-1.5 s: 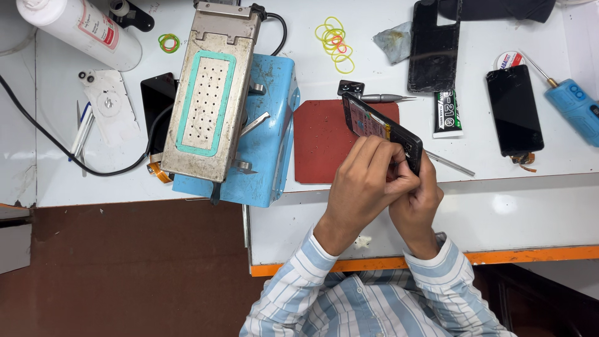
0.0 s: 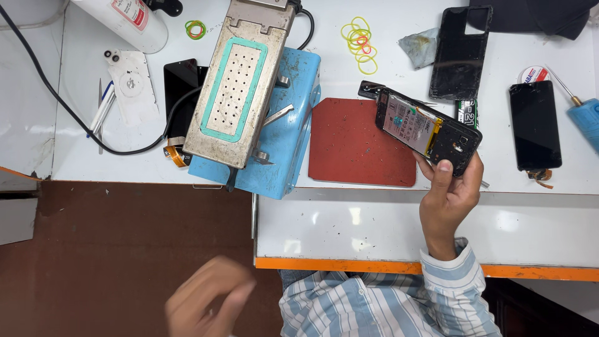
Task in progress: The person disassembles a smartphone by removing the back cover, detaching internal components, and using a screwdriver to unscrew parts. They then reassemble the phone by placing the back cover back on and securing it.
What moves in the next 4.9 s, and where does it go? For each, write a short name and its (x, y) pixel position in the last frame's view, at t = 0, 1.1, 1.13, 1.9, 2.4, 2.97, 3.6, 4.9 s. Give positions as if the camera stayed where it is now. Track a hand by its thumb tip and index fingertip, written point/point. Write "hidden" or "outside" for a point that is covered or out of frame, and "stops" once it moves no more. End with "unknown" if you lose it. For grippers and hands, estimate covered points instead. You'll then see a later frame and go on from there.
black smartphone with exposed battery: (428, 131) (427, 130) (428, 130) (428, 133) (428, 145) (387, 162) (404, 166) (411, 165)
left hand: (255, 288)/(246, 282) (241, 295)/(221, 284) (242, 294)/(222, 282) (345, 239)/(330, 215) (401, 179)/(406, 155) (369, 171)/(384, 178) (380, 147)/(380, 116) (378, 144)/(386, 122)
right hand: (446, 161)/(457, 139) (446, 158)/(459, 135) (446, 158)/(459, 135) (470, 148)/(475, 128) (443, 128)/(425, 110) (396, 172)/(411, 128) (410, 144)/(397, 132) (405, 150)/(408, 138)

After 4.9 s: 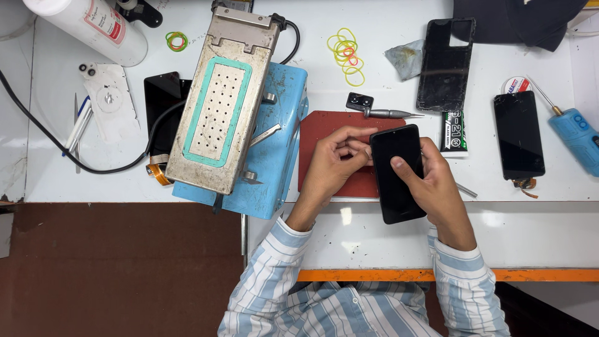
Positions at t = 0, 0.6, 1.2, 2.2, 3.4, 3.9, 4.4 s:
black smartphone with exposed battery: (401, 174) (398, 170) (407, 172) (409, 173) (413, 171) (407, 172) (406, 174)
left hand: (367, 154)/(374, 132) (366, 154)/(364, 133) (375, 152)/(381, 124) (373, 159)/(377, 133) (375, 147)/(378, 137) (374, 150)/(375, 147) (373, 151)/(374, 149)
right hand: (394, 159)/(397, 147) (394, 160)/(396, 135) (412, 159)/(402, 134) (409, 163)/(410, 137) (418, 159)/(414, 134) (413, 162)/(410, 136) (409, 162)/(409, 137)

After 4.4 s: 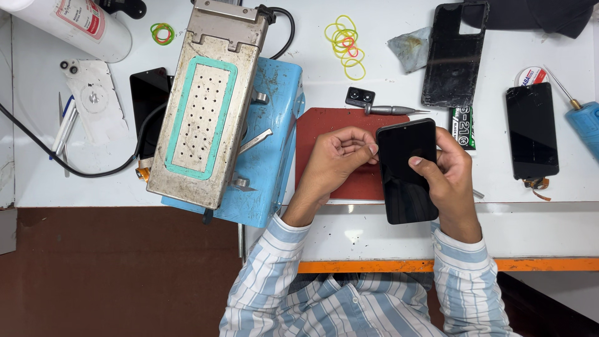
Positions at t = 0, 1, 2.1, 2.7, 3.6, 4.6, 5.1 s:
black smartphone with exposed battery: (409, 171) (423, 166) (413, 173) (405, 176) (412, 159) (418, 151) (408, 142)
small SIM card tray: hidden (365, 140) hidden hidden (351, 129) stops
left hand: (375, 147)/(375, 146) (352, 133)/(357, 141) (383, 150)/(387, 119) (376, 159)/(379, 133) (384, 186)/(383, 114) (369, 188)/(358, 183) (369, 189)/(369, 167)
right hand: (413, 159)/(413, 132) (430, 150)/(423, 122) (418, 155)/(402, 124) (412, 164)/(401, 131) (424, 126)/(413, 111) (445, 125)/(435, 115) (442, 120)/(434, 107)

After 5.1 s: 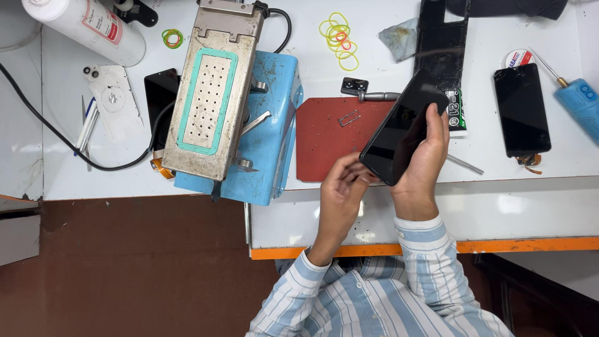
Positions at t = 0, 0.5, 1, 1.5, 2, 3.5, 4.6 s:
black smartphone with exposed battery: (403, 128) (415, 129) (420, 136) (415, 135) (407, 147) (401, 183) (414, 209)
left hand: (369, 176)/(368, 155) (380, 171)/(370, 140) (388, 184)/(371, 138) (381, 182)/(363, 137) (369, 185)/(375, 156) (366, 160)/(368, 146) (362, 208)/(388, 166)
right hand: (434, 105)/(427, 95) (449, 111)/(442, 102) (455, 129)/(458, 121) (457, 132)/(438, 97) (428, 124)/(400, 119) (395, 164)/(386, 155) (397, 208)/(378, 186)

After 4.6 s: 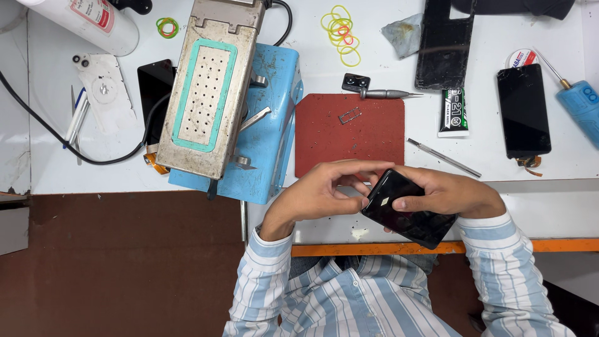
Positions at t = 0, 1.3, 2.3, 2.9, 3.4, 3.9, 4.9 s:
black smartphone with exposed battery: (412, 208) (400, 185) (427, 133) (410, 144) (395, 168) (394, 171) (407, 179)
left hand: (360, 206)/(387, 164) (348, 170)/(361, 144) (365, 163)/(368, 153) (374, 182)/(375, 150) (373, 155)/(363, 114) (361, 139)/(366, 125) (359, 159)/(363, 149)
right hand: (395, 206)/(376, 184) (431, 147)/(396, 157) (453, 117)/(444, 107) (419, 124)/(409, 115) (395, 146)/(390, 132) (388, 151)/(385, 138) (391, 171)/(386, 158)

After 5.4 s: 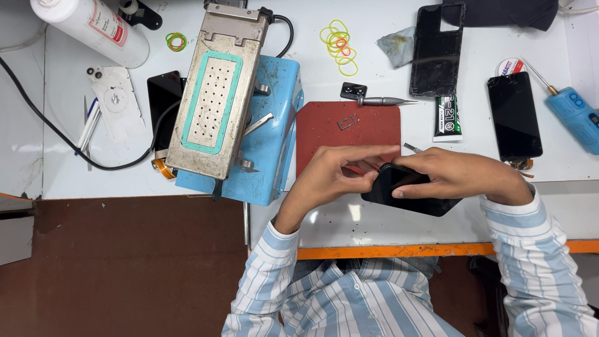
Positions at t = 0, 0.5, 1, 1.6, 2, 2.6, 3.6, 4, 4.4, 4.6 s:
black smartphone with exposed battery: (412, 189) (402, 143) (424, 127) (419, 131) (346, 123) (349, 125) stops
left hand: (371, 180)/(391, 148) (339, 142)/(343, 127) (372, 167)/(374, 153) (368, 172)/(373, 154) (305, 122)/(356, 92) (354, 115)/(365, 99) (361, 119)/(364, 100) (362, 119)/(366, 103) (364, 120)/(369, 108) (367, 121)/(374, 113)
right hand: (394, 198)/(391, 184) (460, 123)/(430, 120) (435, 118)/(422, 114) (421, 124)/(419, 113) (375, 143)/(361, 130) (374, 148)/(385, 139) (370, 148)/(383, 139) (373, 149)/(386, 142) (370, 151)/(387, 145) (374, 150)/(390, 146)

